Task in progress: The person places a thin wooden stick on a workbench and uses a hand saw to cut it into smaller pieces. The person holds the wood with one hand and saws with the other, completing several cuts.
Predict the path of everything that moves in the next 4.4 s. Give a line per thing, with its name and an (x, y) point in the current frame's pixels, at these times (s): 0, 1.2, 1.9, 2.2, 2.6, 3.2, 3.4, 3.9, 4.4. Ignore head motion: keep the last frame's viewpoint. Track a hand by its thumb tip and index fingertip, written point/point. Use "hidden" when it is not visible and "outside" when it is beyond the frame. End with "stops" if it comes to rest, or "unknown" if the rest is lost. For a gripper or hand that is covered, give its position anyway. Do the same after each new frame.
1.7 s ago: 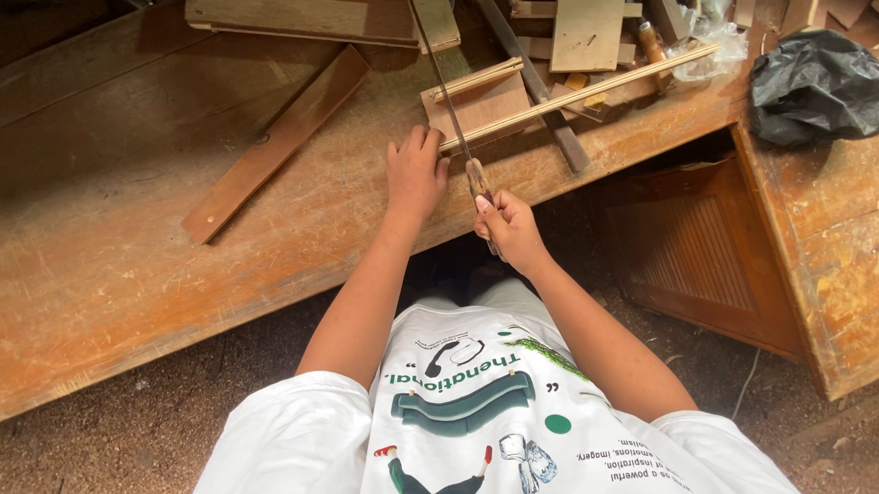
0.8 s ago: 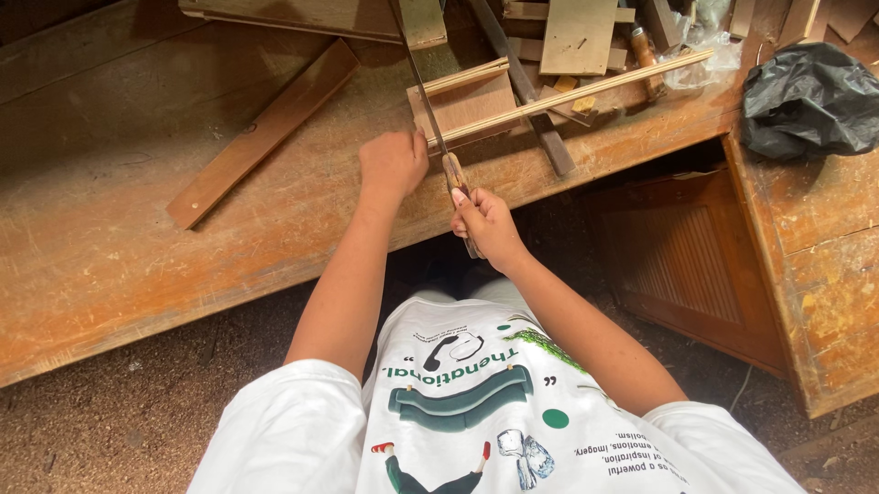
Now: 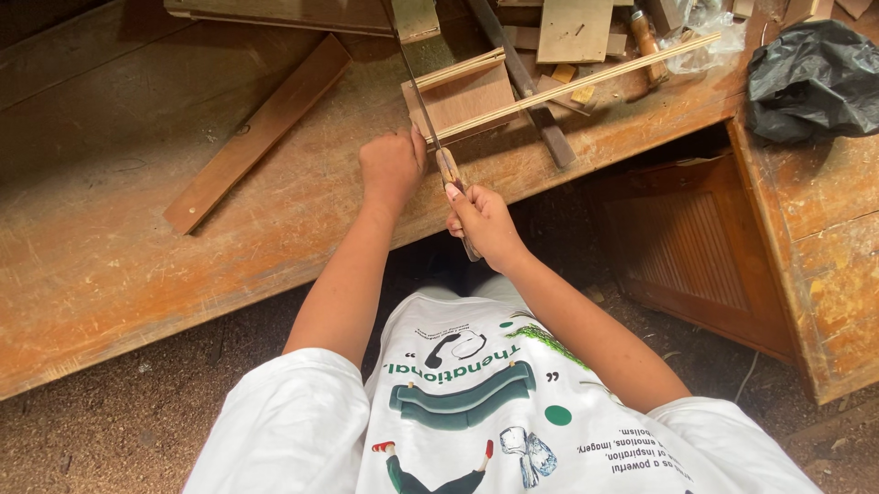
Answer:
hand saw with wooden handle: (434, 137) (440, 137) (441, 139) (459, 194) (445, 149) (438, 142) (438, 141) (435, 141) (454, 191)
right hand: (451, 188)/(459, 209) (458, 191)/(463, 211) (453, 200)/(460, 222) (472, 249)/(484, 268) (460, 207)/(472, 225) (454, 199)/(462, 215) (453, 196)/(462, 214) (453, 194)/(462, 212) (468, 250)/(479, 268)

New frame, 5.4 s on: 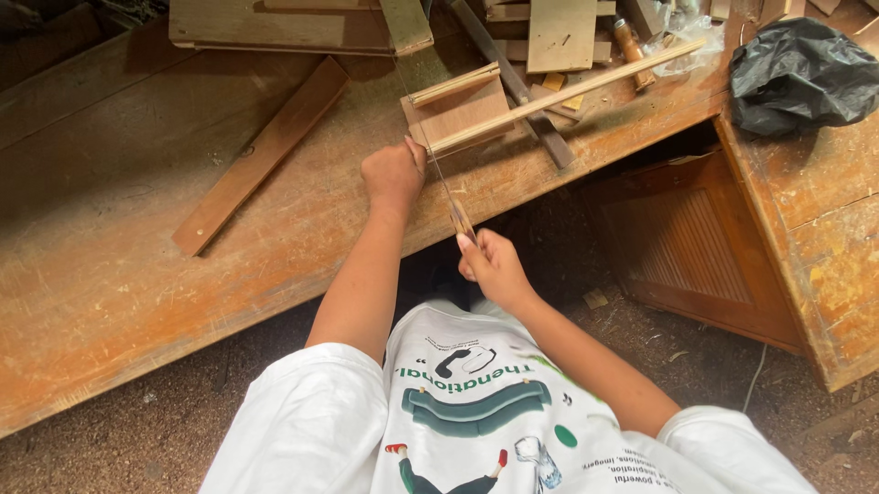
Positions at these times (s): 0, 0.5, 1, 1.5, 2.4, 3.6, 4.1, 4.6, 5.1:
hand saw with wooden handle: (445, 185) (438, 162) (436, 150) (438, 149) (438, 158) (452, 194) (436, 147) (444, 175) (442, 151)
long thin wooden stick: (566, 95) (559, 94) (564, 91) (566, 109) (567, 117) (571, 104) (558, 95) (559, 96) (557, 86)
right hand: (463, 236)/(472, 254) (457, 215)/(469, 232) (452, 206)/(461, 223) (450, 203)/(459, 223) (448, 214)/(455, 234) (465, 258)/(473, 277) (452, 198)/(461, 219) (459, 230)/(468, 248) (460, 212)/(470, 229)

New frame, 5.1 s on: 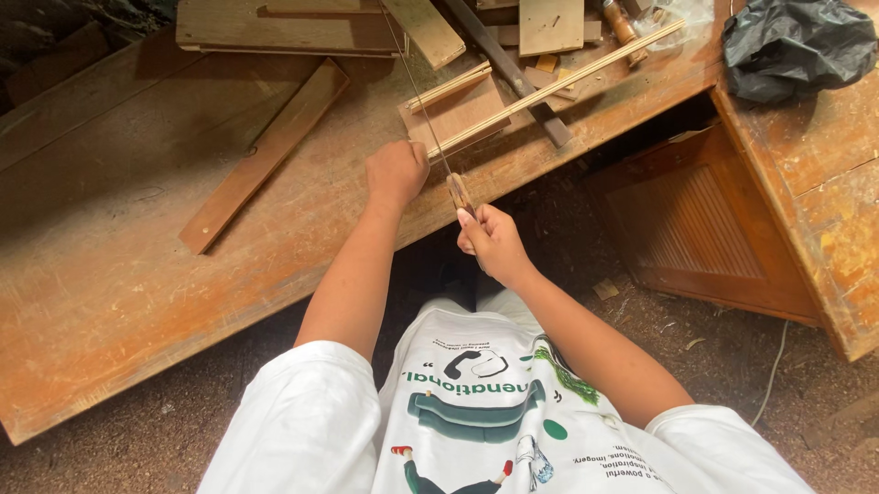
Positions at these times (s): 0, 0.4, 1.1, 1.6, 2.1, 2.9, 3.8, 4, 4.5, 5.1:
hand saw with wooden handle: (442, 156) (437, 158) (444, 181) (459, 209) (561, 144) (582, 193) (499, 203) (501, 201) (503, 197) (499, 185)
long thin wooden stick: (555, 88) (556, 91) (561, 98) (553, 100) (571, 75) (556, 132) (503, 192) (495, 191) (510, 186) (511, 180)
small square wooden panel with raised edge: (455, 110) (455, 110) (455, 110) (455, 110) (456, 122) (427, 100) stops
left hand: (414, 144)/(410, 168) (416, 145)/(414, 170) (418, 146)/(416, 173) (414, 152)/(414, 181) (409, 151)/(409, 180) (455, 196)/(434, 189) (407, 210)/(403, 192) (441, 209)/(427, 180) (474, 176)/(462, 176) (475, 173)/(463, 176)
right hand: (462, 216)/(473, 233) (459, 211)/(467, 227) (467, 235)/(477, 252) (487, 271)/(498, 284) (532, 223)/(549, 231) (559, 268)/(566, 274) (503, 263)/(506, 278) (503, 260)/(504, 276) (509, 253)/(511, 270) (511, 241)/(512, 263)

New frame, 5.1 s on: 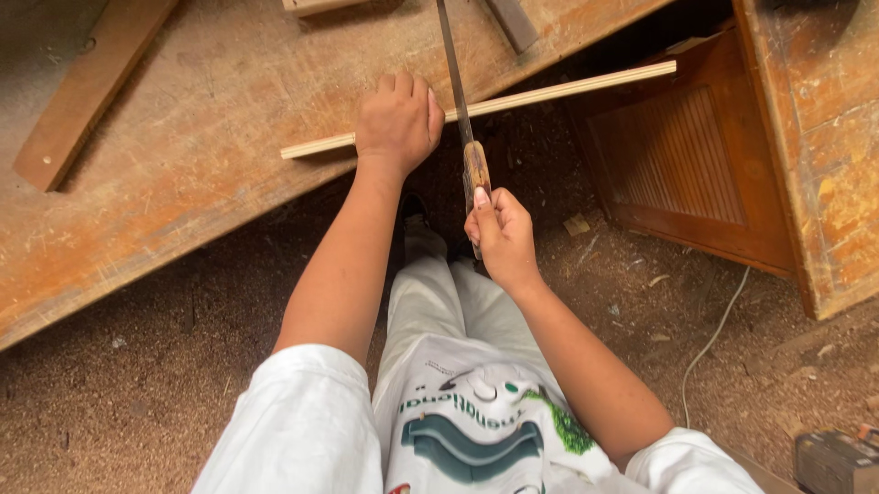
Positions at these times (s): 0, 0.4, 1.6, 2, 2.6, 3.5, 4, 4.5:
hand saw with wooden handle: (464, 123) (463, 142) (464, 166) (458, 173) (453, 165) (446, 166) (439, 137) (445, 171)
long thin wooden stick: (478, 110) (479, 110) (471, 113) (466, 123) (466, 117) (461, 94) (458, 81) (456, 84)
left hand: (431, 100)/(416, 104) (432, 97)/(417, 102) (432, 109)/(420, 105) (416, 104)/(404, 94) (414, 100)/(403, 96) (424, 66)/(414, 66) (420, 83)/(420, 58) (415, 72)/(410, 64)
right hand: (479, 198)/(480, 225) (477, 217)/(477, 245) (487, 250)/(491, 274) (477, 253)/(480, 277) (463, 245)/(461, 270) (454, 244)/(453, 268) (453, 225)/(452, 254) (445, 315)/(451, 275)

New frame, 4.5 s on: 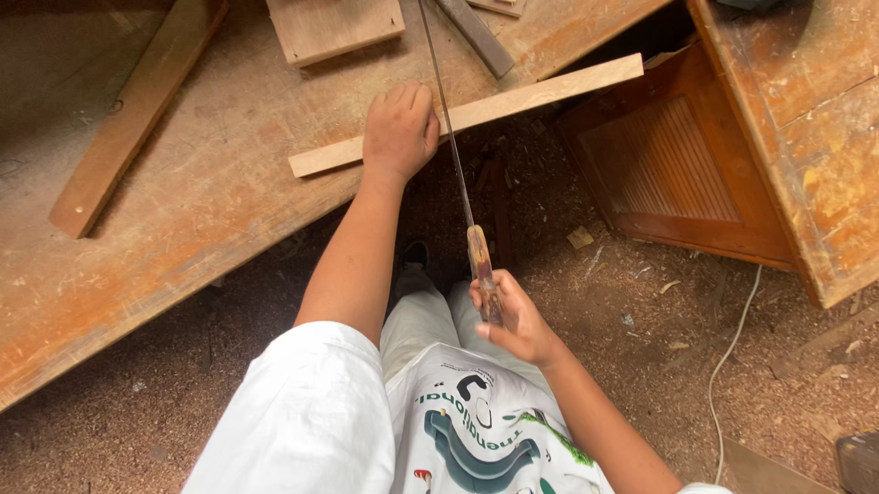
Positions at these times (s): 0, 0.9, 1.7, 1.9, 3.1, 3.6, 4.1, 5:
hand saw with wooden handle: (464, 195) (453, 180) (450, 173) (452, 177) (493, 174) (484, 184) (504, 166) (502, 168)
long thin wooden stick: (466, 117) (467, 131) (475, 130) (481, 136) (482, 165) (481, 166) (480, 163) (477, 150)
left hand: (429, 111)/(424, 105) (437, 116)/(433, 104) (447, 110)/(442, 96) (456, 113)/(453, 98) (474, 127)/(474, 115) (475, 130)/(473, 117) (474, 127)/(477, 116) (469, 116)/(477, 103)
right hand: (478, 322)/(479, 286) (455, 267)/(462, 268) (429, 267)/(437, 269) (420, 268)/(428, 269) (426, 247)/(423, 255) (419, 241)/(415, 248) (453, 208)/(440, 222) (462, 219)/(448, 235)

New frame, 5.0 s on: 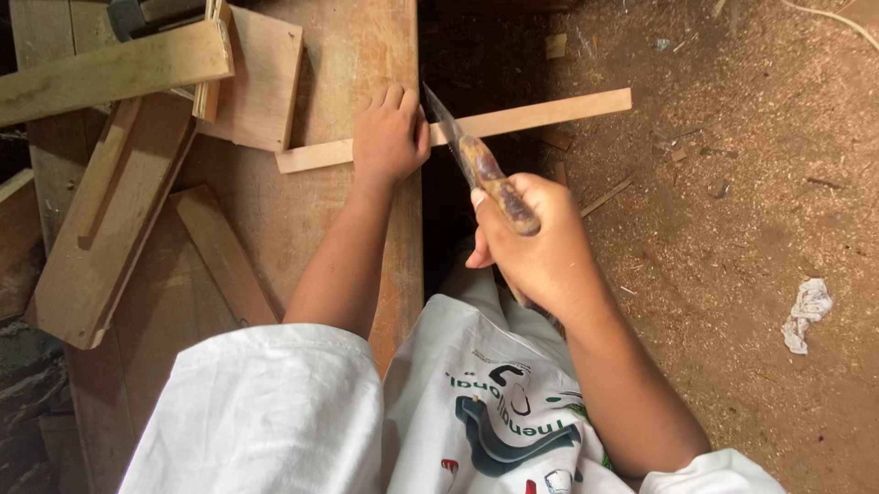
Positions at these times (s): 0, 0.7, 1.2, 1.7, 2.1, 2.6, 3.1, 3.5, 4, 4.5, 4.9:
hand saw with wooden handle: (464, 148) (448, 127) (456, 151) (440, 126) (438, 124) (448, 158) (448, 162) (445, 151) (443, 142) (447, 142) (447, 134)
long thin wooden stick: (455, 130) (449, 135) (451, 139) (450, 132) (448, 134) (453, 143) (450, 143) (449, 142) (451, 148) (457, 158) (456, 154)
left hand: (421, 122)/(413, 109) (418, 127)/(409, 113) (415, 124)/(407, 103) (415, 126)/(407, 109) (413, 123)/(405, 104) (416, 135)/(406, 119) (413, 137)/(406, 116) (413, 136)/(405, 123) (413, 129)/(405, 118) (418, 136)/(410, 126) (414, 134)/(407, 129)
right hand: (485, 214)/(491, 234) (452, 145)/(456, 173) (462, 173)/(472, 201) (449, 164)/(454, 191) (445, 171)/(452, 197) (444, 211)/(448, 227) (452, 218)/(458, 241) (449, 208)/(459, 233) (464, 219)/(478, 189) (458, 191)/(457, 181) (456, 182)/(457, 172)

